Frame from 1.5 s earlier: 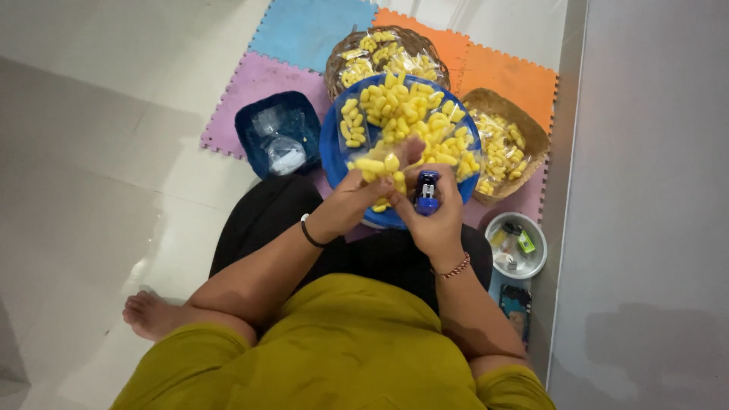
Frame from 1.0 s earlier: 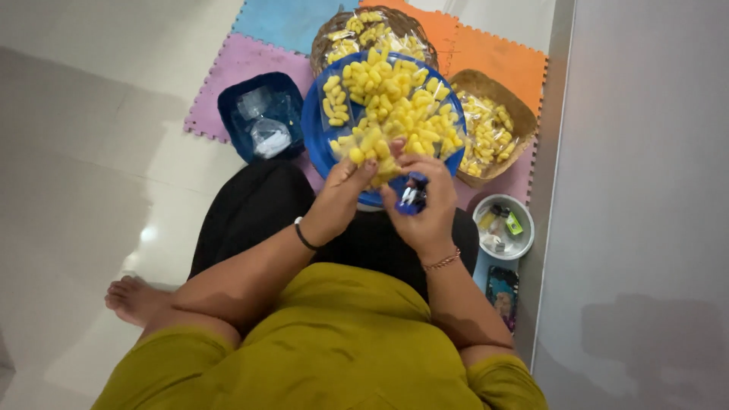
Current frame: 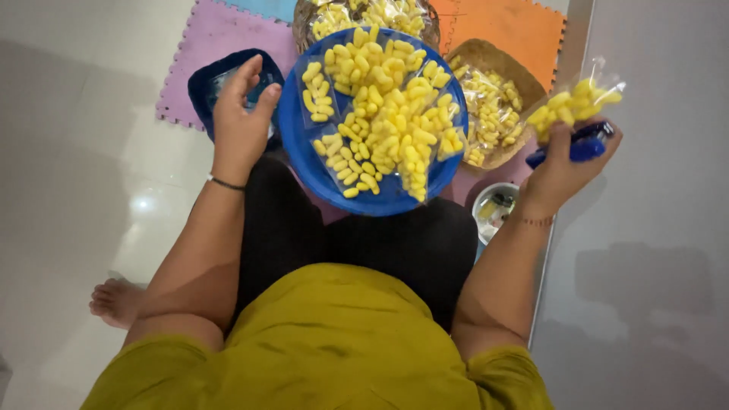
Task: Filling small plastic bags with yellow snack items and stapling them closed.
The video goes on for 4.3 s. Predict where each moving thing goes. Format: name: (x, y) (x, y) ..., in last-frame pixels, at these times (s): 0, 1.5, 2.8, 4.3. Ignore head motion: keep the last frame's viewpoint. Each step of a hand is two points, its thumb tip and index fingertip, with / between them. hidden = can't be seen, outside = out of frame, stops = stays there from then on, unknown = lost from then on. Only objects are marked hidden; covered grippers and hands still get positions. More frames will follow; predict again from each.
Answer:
small blue stapler: (575, 146) (372, 132) (391, 140) (391, 140)
small clear bag of yellow snacks: (317, 92) (318, 142) (334, 137) (335, 146)
left hand: (275, 92)/(258, 61) (331, 129)/(327, 129) (344, 144)/(337, 131) (351, 149)/(343, 127)
right hand: (562, 128)/(587, 123) (342, 137)/(350, 121) (366, 139)/(371, 119) (370, 134)/(375, 124)

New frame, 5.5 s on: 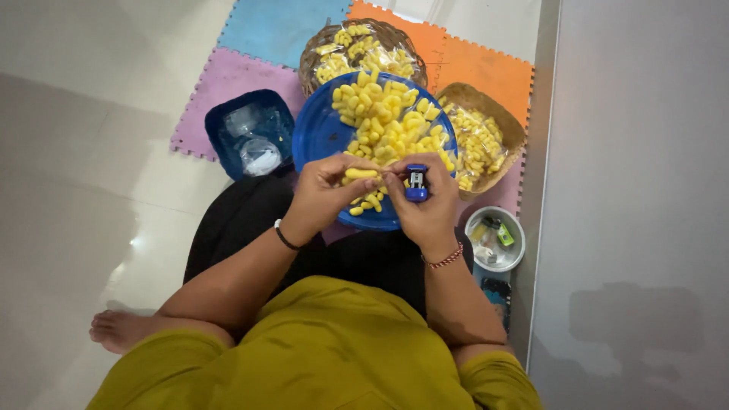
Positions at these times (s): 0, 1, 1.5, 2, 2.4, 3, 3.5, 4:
small blue stapler: (417, 183) (421, 174) (411, 173) (407, 175) (400, 171) (407, 174) (406, 176) (398, 186)
small clear bag of yellow snacks: (366, 179) (379, 159) (379, 165) (381, 167) (376, 166) (376, 166) (378, 171) (371, 180)
left hand: (373, 183)/(372, 161) (388, 166)/(383, 145) (392, 171)/(393, 151) (392, 190)/(395, 149) (393, 179)/(393, 153) (388, 170)/(394, 158) (392, 171)/(395, 162) (389, 199)/(387, 169)
right hand: (386, 172)/(399, 169) (409, 193)/(427, 149) (412, 191)/(426, 163) (409, 189)/(422, 166) (403, 182)/(416, 165) (406, 195)/(418, 158) (406, 193)/(419, 168) (395, 199)/(412, 180)

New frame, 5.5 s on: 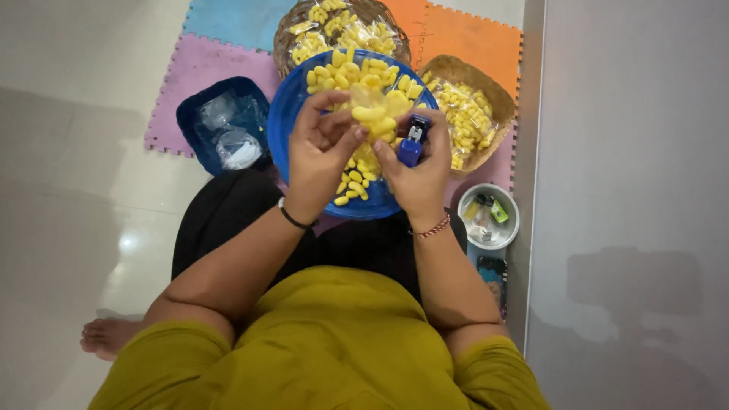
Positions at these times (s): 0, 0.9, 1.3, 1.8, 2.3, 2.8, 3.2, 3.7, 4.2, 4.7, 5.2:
small blue stapler: (413, 141) (417, 165) (412, 182) (457, 173) (498, 160) (513, 150) (439, 166) (346, 162) (336, 151) (333, 162) (331, 164)
small clear bag of yellow snacks: (374, 114) (371, 136) (354, 160) (406, 153) (469, 136) hidden hidden hidden hidden hidden hidden
small clear bag of yellow snacks: hidden hidden hidden hidden (329, 167) (329, 168) (315, 143) (295, 159) (290, 152) (294, 157) (289, 161)
left hand: (364, 129)/(345, 93) (367, 147)/(360, 105) (344, 169)/(354, 150) (364, 188)/(361, 115) (295, 117)/(290, 93) (319, 159)/(313, 156) (302, 131)/(303, 133) (304, 172)/(285, 125) (297, 165)/(296, 146) (300, 159)/(297, 147) (300, 166)/(293, 149)
right hand: (375, 139)/(405, 119) (382, 158)/(407, 146) (374, 180)/(402, 160) (417, 174)/(446, 154) (480, 156)/(492, 149) (489, 137)/(512, 137) (402, 164)/(425, 148) (318, 170)/(333, 151) (311, 160)/(320, 147) (308, 163)/(320, 147) (305, 166)/(317, 147)

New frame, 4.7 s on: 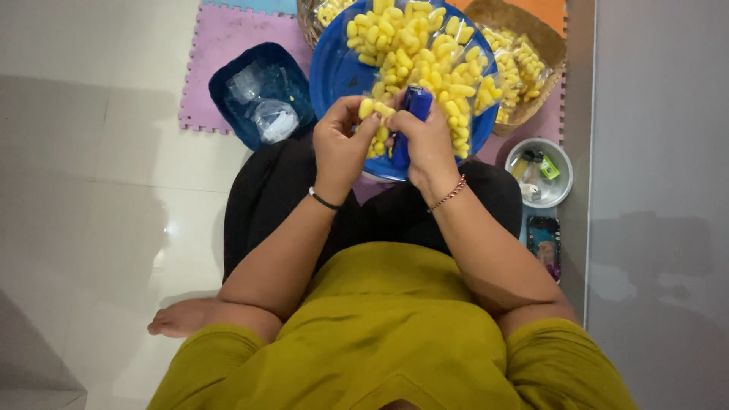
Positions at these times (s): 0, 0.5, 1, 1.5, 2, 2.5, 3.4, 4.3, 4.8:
small blue stapler: (412, 116) (411, 119) (424, 111) (427, 106) (428, 108) (425, 113) (423, 114) (438, 109) (446, 128)
small clear bag of yellow snacks: (377, 114) (372, 119) (379, 108) (381, 114) (377, 114) (376, 114) (379, 135) (374, 132) (372, 130)
left hand: (375, 117)/(371, 105) (374, 125)/(366, 107) (377, 122)/(371, 91) (374, 122)/(373, 103) (371, 121)/(369, 103) (372, 121)/(368, 116) (381, 125)/(380, 118) (385, 127)/(382, 117) (388, 132)/(387, 123)
right hand: (386, 121)/(397, 101) (383, 124)/(394, 102) (390, 119)/(407, 97) (391, 114)/(410, 91) (392, 115)/(411, 92) (390, 122)/(405, 98) (391, 126)/(403, 103) (394, 119)/(415, 102) (437, 156)/(453, 103)

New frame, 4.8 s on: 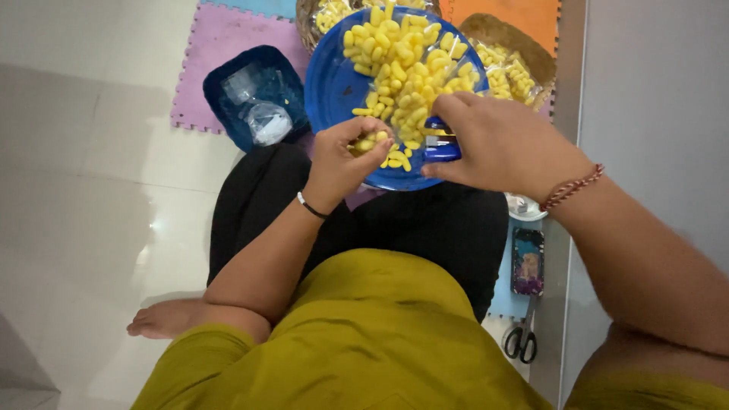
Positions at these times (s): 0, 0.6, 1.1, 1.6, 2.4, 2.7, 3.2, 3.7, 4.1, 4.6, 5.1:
small blue stapler: (441, 143) (413, 154) (411, 151) (408, 158) (403, 152) (400, 137) (414, 118) (425, 118) stops
small clear bag of yellow snacks: (369, 142) (380, 147) (381, 146) (382, 150) (365, 148) (361, 139) (381, 143) (387, 140) (385, 142) stops
left hand: (384, 144)/(384, 136) (396, 150)/(393, 132) (397, 152)/(399, 128) (407, 170)/(395, 139) (386, 142)/(385, 132) (371, 128)/(374, 120) (382, 123)/(390, 122) (391, 128)/(389, 121) (388, 127)/(390, 118) (392, 127)/(393, 123) (396, 143)/(389, 126)
right hand: (431, 170)/(448, 120) (412, 176)/(429, 138) (410, 169)/(432, 141) (413, 173)/(432, 150) (405, 166)/(421, 144) (381, 159)/(414, 121) (387, 138)/(395, 112) (402, 138)/(404, 116) (400, 131)/(405, 108) (397, 135)/(404, 112) (398, 134)/(401, 119)

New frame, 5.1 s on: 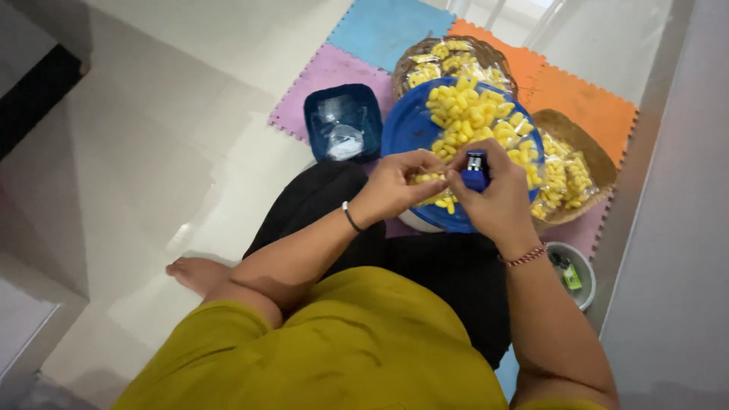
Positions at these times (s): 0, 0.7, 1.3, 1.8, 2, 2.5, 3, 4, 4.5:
small blue stapler: (475, 171) (495, 192) (458, 189) (454, 188) (451, 186) (469, 189) (502, 226) (586, 235) (595, 248)
small clear bag of yellow snacks: (432, 180) (425, 161) (428, 175) (428, 181) (427, 181) (438, 165) (487, 200) (589, 216) (589, 216)
left hand: (444, 185)/(443, 169) (434, 165)/(435, 153) (439, 182)/(448, 167) (432, 199)/(451, 168) (431, 198)/(448, 170) (432, 176)/(434, 142) (457, 228)/(470, 165) unknown
right hand: (449, 176)/(456, 164) (468, 207)/(490, 169) (447, 209)/(465, 174) (449, 201)/(467, 181) (449, 198)/(464, 182) (438, 202)/(466, 174) (472, 223)/(505, 206) (568, 220)/(582, 222) (578, 230)/(590, 233)

